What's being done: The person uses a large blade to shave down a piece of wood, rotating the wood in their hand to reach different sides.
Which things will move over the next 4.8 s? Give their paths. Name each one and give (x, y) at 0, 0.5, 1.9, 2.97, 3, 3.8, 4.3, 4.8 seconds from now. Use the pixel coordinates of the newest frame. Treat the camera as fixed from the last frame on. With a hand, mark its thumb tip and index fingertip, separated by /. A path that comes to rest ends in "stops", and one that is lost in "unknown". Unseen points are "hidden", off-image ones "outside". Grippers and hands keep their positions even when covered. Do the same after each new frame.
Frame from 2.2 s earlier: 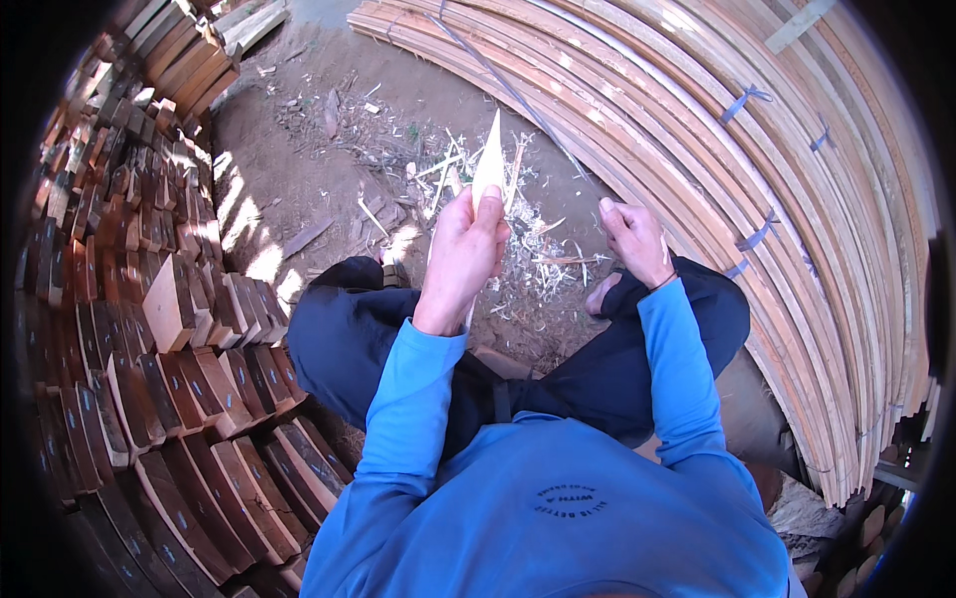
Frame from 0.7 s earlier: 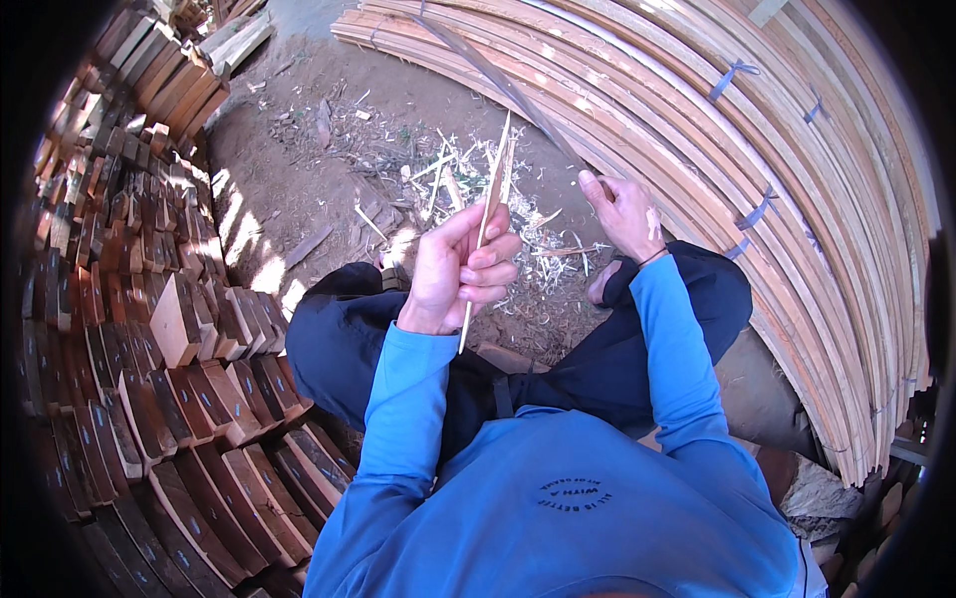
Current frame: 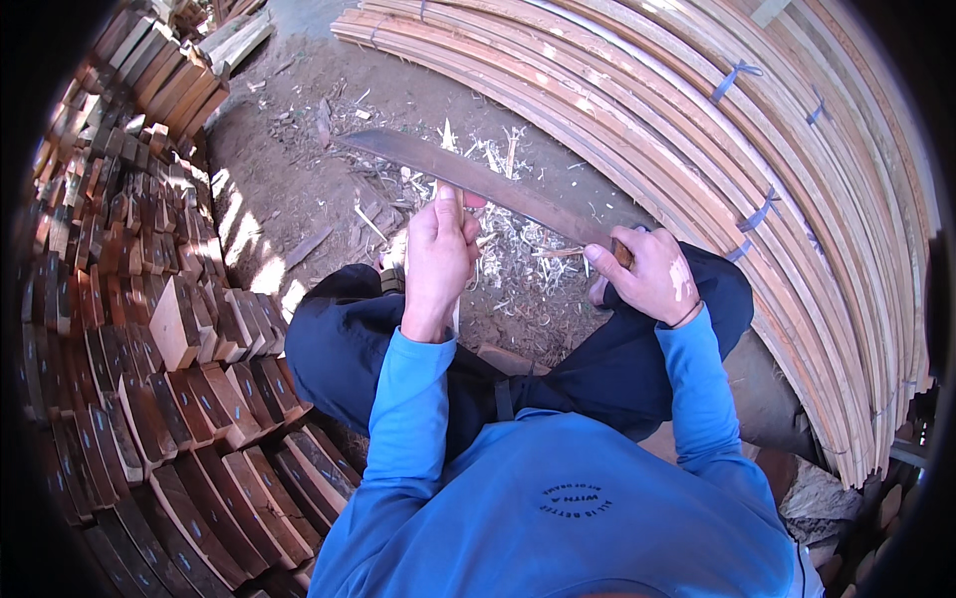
pointed wooden stick: (454, 200) (468, 198) (452, 197) (449, 192) (451, 190) (456, 192) (459, 180) (460, 189)
machete: (493, 187) (503, 141) (484, 184) (488, 179) (489, 172) (482, 172) (521, 116) (498, 170)
left hand: (449, 187)/(477, 206) (470, 203)/(466, 213) (456, 206)/(446, 215) (456, 220)/(447, 218) (457, 219)/(448, 220) (458, 213)/(449, 219) (460, 190)/(460, 206) (460, 197)/(455, 214)
right hand: (587, 251)/(622, 261) (574, 204)/(607, 224) (572, 241)/(608, 260) (570, 229)/(601, 253) (566, 224)/(600, 248) (558, 224)/(594, 242) (584, 191)/(611, 226) (584, 240)/(621, 255)

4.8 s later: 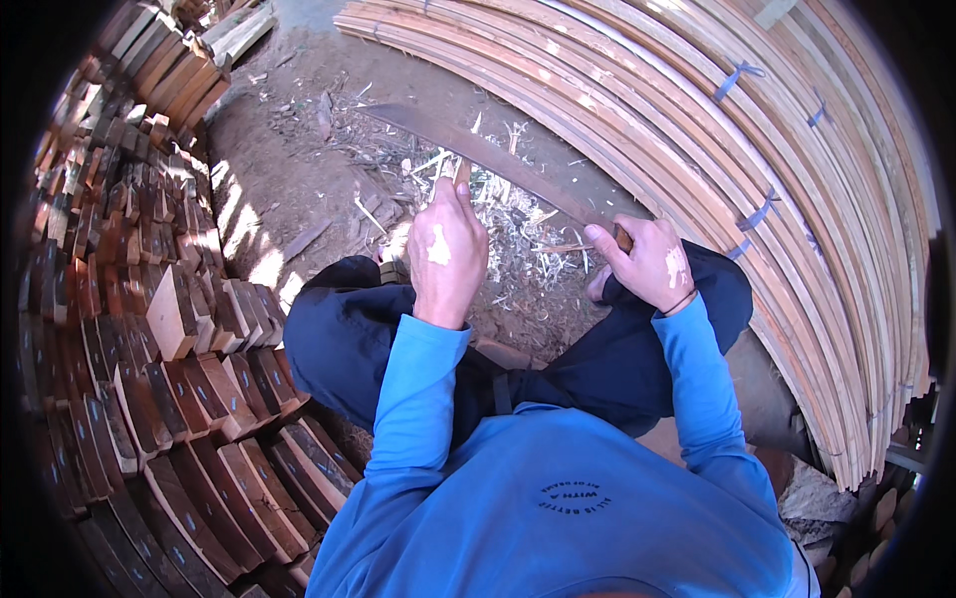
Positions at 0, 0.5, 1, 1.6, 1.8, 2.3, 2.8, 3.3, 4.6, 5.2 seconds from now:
pointed wooden stick: (462, 179) (468, 176) (463, 183) (461, 173) (455, 175) (484, 177) (466, 189) (477, 172) (469, 182) (493, 198)
machete: (500, 161) (530, 118) (488, 170) (519, 107) (499, 145) (537, 86) (494, 173) (561, 95) (500, 156) (536, 100)
left hand: (461, 188)/(456, 205) (469, 186)/(477, 203) (463, 179)/(478, 205) (464, 185)/(478, 210) (457, 182)/(474, 207) (481, 190)/(492, 208) (463, 176)/(473, 198) (478, 181)/(487, 204) (460, 176)/(477, 202) (477, 187)/(487, 224)
right hand: (585, 233)/(622, 249) (595, 195)/(622, 223) (581, 230)/(613, 242) (577, 176)/(603, 203) (579, 218)/(608, 241) (582, 164)/(610, 197) (592, 236)/(618, 255) (620, 190)/(634, 228) (587, 231)/(612, 248) (603, 191)/(622, 220)

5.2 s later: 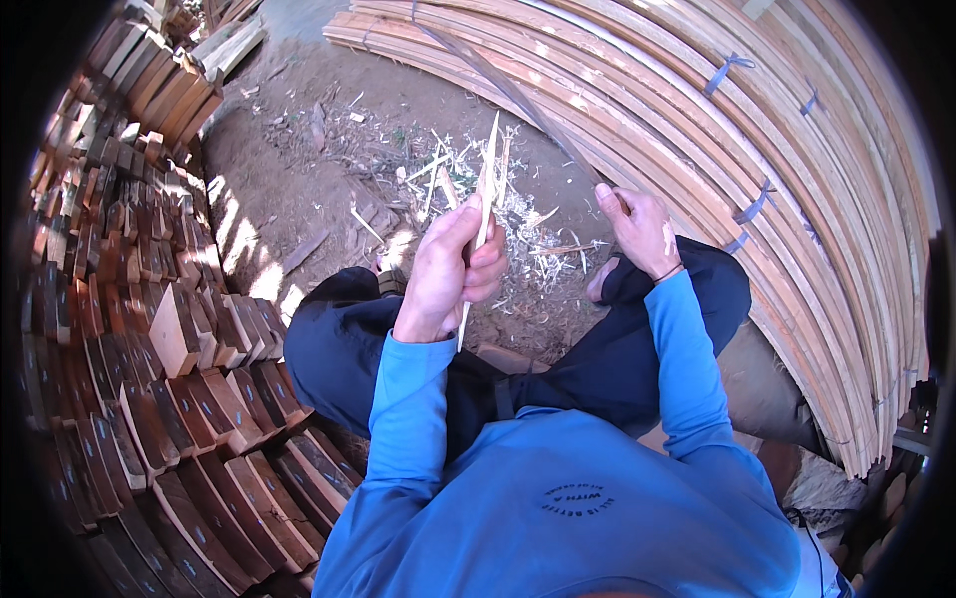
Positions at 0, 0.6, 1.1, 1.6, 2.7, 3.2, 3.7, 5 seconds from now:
pointed wooden stick: (485, 206) (457, 205) (447, 197) (446, 201) (463, 196) (459, 196) (455, 185) (455, 184)
machete: (526, 105) (490, 189) (482, 181) (491, 190) (491, 154) (485, 176) (516, 113) (488, 162)
left hand: (468, 196)/(480, 232) (445, 188)/(474, 218) (460, 201)/(469, 217) (458, 203)/(456, 209) (463, 205)/(456, 212) (463, 204)/(459, 213) (460, 201)/(456, 210) (457, 194)/(467, 208)
right hand: (596, 194)/(617, 221) (601, 262)/(632, 274) (578, 239)/(613, 245) (586, 249)/(620, 262) (570, 224)/(605, 238) (572, 242)/(608, 257) (576, 190)/(602, 218) (578, 230)/(612, 247)

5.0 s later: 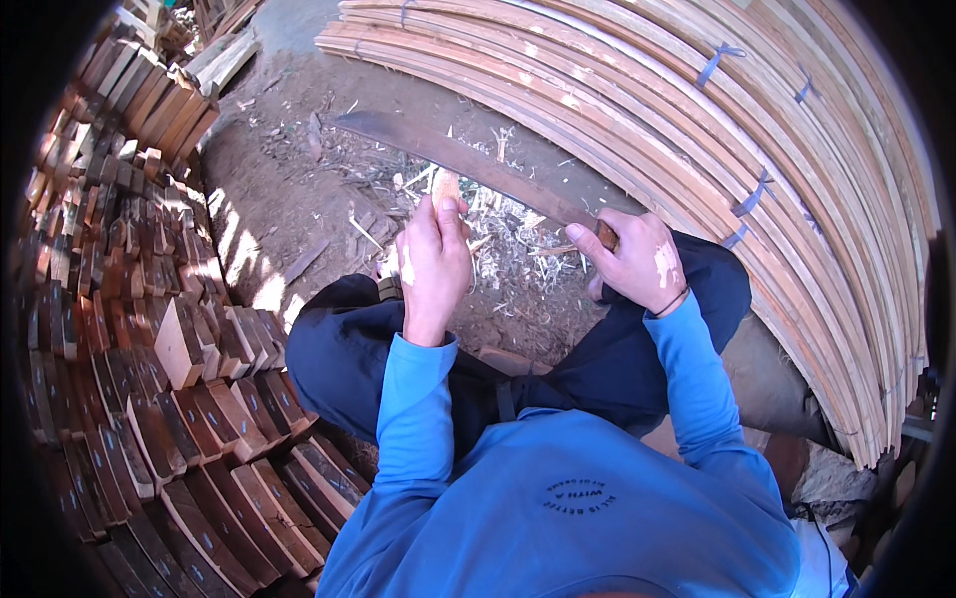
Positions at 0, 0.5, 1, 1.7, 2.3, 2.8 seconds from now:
machete: (476, 166) (510, 102) (484, 170) (487, 175) (490, 175) (515, 156)
right hand: (569, 230)/(606, 245) (566, 176)/(599, 199) (583, 232)/(619, 239) (595, 232)/(632, 238) (593, 226)/(628, 237) (598, 221)/(627, 237)

